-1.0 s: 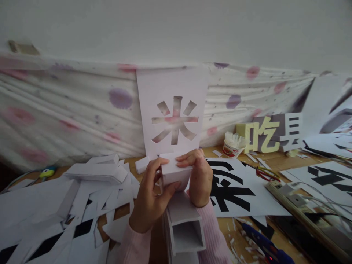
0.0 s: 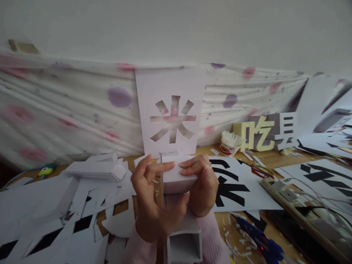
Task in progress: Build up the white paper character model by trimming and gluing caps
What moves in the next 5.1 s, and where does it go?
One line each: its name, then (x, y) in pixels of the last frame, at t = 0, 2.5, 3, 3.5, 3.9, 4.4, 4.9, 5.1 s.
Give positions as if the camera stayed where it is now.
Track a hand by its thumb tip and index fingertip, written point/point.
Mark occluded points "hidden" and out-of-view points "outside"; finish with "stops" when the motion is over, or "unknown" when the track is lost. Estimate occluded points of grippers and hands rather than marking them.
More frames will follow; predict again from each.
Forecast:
white paper character model: (180, 213) (196, 205) (199, 205) (188, 203) (184, 203) (185, 204) stops
right hand: (207, 167)/(182, 178) (211, 168)/(197, 178) (215, 170)/(201, 179) (204, 166)/(192, 176) (201, 166)/(188, 175) (202, 167)/(189, 176) (203, 167)/(189, 175) (204, 165)/(190, 172)

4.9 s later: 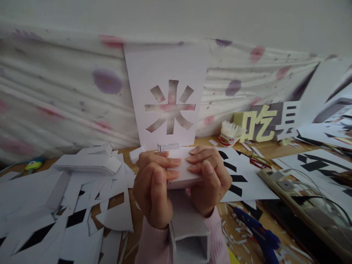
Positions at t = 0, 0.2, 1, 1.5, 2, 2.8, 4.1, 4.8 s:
white paper character model: (184, 208) (184, 210) (190, 225) (190, 223) (189, 226) (177, 209) (173, 211) (175, 211)
left hand: (157, 170)/(181, 180) (151, 169)/(181, 173) (142, 184)/(184, 182) (138, 183)/(179, 182) (138, 185)/(176, 180) (129, 176)/(163, 174) (141, 177)/(164, 173) (161, 171)/(164, 173)
right hand: (205, 162)/(189, 172) (206, 160)/(190, 169) (229, 181)/(197, 178) (225, 176)/(191, 178) (222, 175)/(190, 175) (208, 165)/(177, 168) stops

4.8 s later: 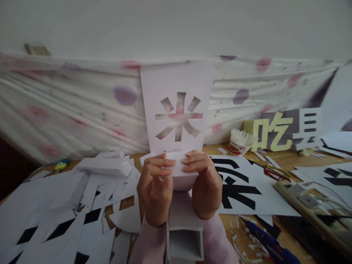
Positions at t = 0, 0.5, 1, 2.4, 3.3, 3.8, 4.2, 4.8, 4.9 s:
left hand: (170, 173)/(172, 176) (150, 174)/(173, 175) (153, 174)/(175, 177) (152, 174)/(174, 175) (157, 170)/(174, 176) (157, 173)/(176, 174) (159, 176)/(175, 175) (166, 172)/(174, 175) (166, 172)/(174, 175)

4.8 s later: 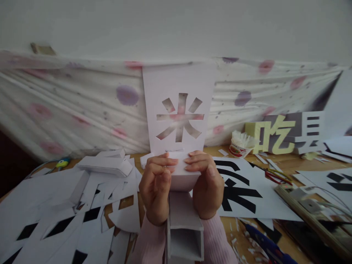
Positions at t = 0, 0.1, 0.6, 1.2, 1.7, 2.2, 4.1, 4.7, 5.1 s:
white paper character model: (183, 209) (183, 209) (180, 210) (179, 261) outside outside outside outside outside
left hand: (166, 172)/(174, 175) (166, 172)/(174, 175) (155, 172)/(175, 174) (165, 197)/(141, 161) outside/(202, 263) outside outside outside outside
right hand: (211, 166)/(187, 171) (210, 165)/(187, 170) (209, 167)/(187, 173) (209, 196)/(183, 202) unknown

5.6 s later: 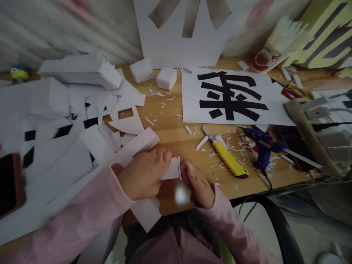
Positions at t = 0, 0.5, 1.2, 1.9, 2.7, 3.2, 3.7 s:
white paper character model: (125, 175) (118, 189) hidden hidden outside outside outside
left hand: (155, 174)/(164, 169) (163, 180)/(161, 163) unknown
right hand: (188, 166)/(186, 181) (214, 185)/(204, 191) unknown

